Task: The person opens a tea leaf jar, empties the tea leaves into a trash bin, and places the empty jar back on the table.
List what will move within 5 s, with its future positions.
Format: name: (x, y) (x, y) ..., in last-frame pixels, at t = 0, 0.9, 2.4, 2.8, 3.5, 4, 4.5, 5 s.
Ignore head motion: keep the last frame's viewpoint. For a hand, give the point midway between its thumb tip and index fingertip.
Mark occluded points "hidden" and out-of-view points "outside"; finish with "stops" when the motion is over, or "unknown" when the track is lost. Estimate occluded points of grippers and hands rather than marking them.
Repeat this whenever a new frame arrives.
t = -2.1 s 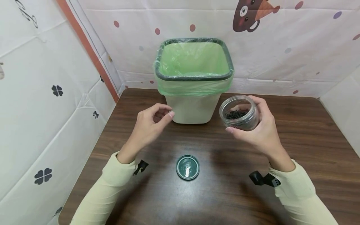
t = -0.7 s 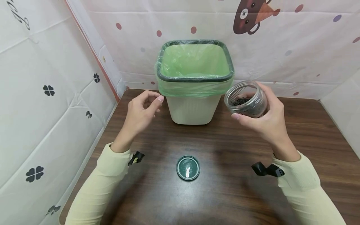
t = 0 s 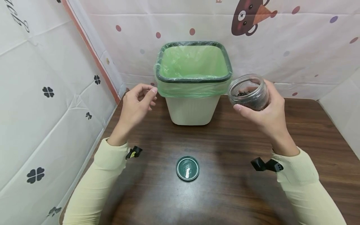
clear glass jar: (249, 93) (251, 86) (250, 67) (250, 60) (241, 51) (235, 50) (230, 48) hidden
dark tea leaves: (250, 99) (253, 93) (256, 72) (258, 65) (248, 56) (242, 53) (237, 50) hidden
left hand: (156, 89) (154, 76) (156, 57) (161, 59) stops
right hand: (246, 92) (252, 86) (253, 63) (252, 56) (243, 43) (237, 45) (232, 38) unknown

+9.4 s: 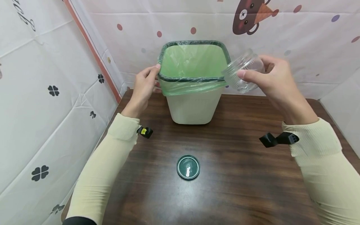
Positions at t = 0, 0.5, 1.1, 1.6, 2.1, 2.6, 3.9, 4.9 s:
clear glass jar: (244, 72) (242, 84) (240, 98) (240, 109) (237, 120) (236, 130) (227, 149) hidden
left hand: (161, 65) (161, 65) (160, 66) (159, 67) (159, 69) (158, 71) (158, 81) unknown
right hand: (242, 68) (241, 78) (240, 93) (240, 104) (237, 116) (236, 126) (229, 148) unknown

